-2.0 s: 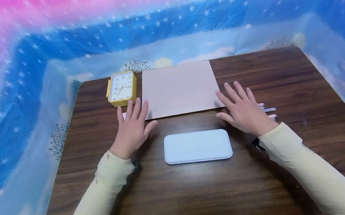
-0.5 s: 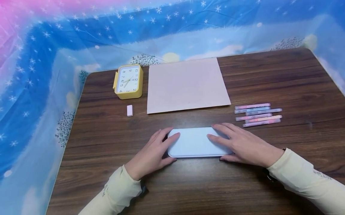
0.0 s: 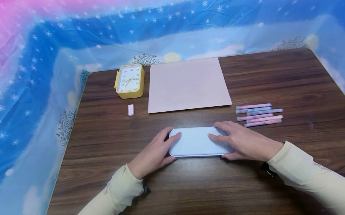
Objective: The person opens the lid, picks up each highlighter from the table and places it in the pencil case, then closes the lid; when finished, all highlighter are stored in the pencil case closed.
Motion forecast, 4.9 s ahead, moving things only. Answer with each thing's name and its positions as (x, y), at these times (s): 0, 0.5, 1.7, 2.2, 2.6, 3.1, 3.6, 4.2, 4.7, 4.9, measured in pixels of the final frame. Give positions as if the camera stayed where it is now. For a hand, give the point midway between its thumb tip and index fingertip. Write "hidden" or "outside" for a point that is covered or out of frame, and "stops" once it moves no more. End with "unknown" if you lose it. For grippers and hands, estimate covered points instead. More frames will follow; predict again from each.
pale blue pencil case: (202, 142) (203, 143) (205, 136) (204, 136) (205, 134) stops
pink highlighter: (254, 106) (254, 106) (254, 106) (255, 106) (254, 106) (255, 101) (231, 124) (211, 141) stops
left hand: (175, 144) (174, 142) (172, 138) stops
right hand: (210, 145) (215, 138) (252, 105) (254, 105) (250, 105) (253, 103) (229, 124) (209, 140) (209, 139) (217, 131)

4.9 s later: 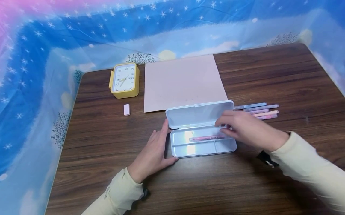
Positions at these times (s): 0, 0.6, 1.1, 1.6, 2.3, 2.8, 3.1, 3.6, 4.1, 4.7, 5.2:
blue highlighter: (251, 106) (251, 106) (249, 106) (253, 100) (220, 125) (207, 134) stops
right hand: (213, 129) (245, 101) (241, 105) (247, 101) (213, 126) (200, 134) (203, 132) (251, 105) (263, 103) (258, 106) (259, 104)

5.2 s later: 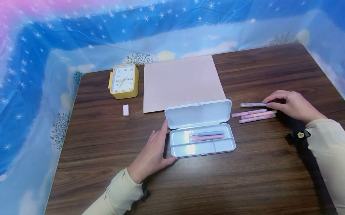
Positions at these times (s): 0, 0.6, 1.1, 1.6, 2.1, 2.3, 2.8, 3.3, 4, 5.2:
gray-purple highlighter: (259, 105) (249, 114) (209, 136) (207, 129) stops
right hand: (258, 104) (249, 113) (214, 131) (210, 131) (232, 114) (248, 103) (261, 105) (262, 114) (259, 115) (258, 121)

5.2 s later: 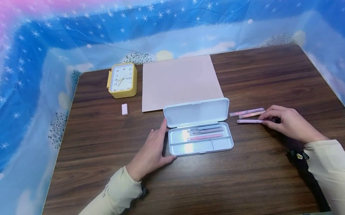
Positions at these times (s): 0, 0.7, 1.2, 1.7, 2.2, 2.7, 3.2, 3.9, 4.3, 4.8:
lilac and pink highlighter: (256, 121) (226, 126) (204, 134) (203, 133) (199, 133) stops
peach and pink highlighter: (255, 114) (255, 114) (255, 114) (255, 114) (255, 114) (255, 114) (255, 113) (256, 117) (256, 117) (245, 122)
right hand: (254, 121) (228, 126) (206, 134) (204, 134) (212, 129) (248, 106) (256, 109) (254, 117) (254, 118) (245, 123)

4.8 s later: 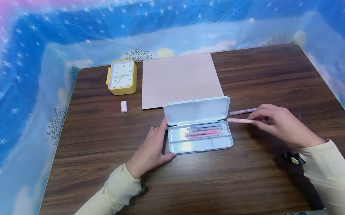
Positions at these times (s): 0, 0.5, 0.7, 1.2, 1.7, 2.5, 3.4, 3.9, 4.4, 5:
peach and pink highlighter: (245, 121) (207, 138) (200, 142) (195, 147) stops
pink and purple highlighter: (246, 111) (246, 111) (246, 111) (246, 111) (246, 111) (246, 111) (246, 111) (247, 112) (234, 122) (197, 140)
right hand: (244, 122) (209, 136) (200, 140) (193, 145) (196, 144) (232, 117) (244, 110) (245, 113) (235, 122) (198, 138)

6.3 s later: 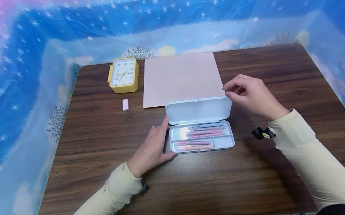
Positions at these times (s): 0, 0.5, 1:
pale blue pencil case: (201, 126) (201, 131) (201, 133)
right hand: (219, 94) (219, 110) (214, 133)

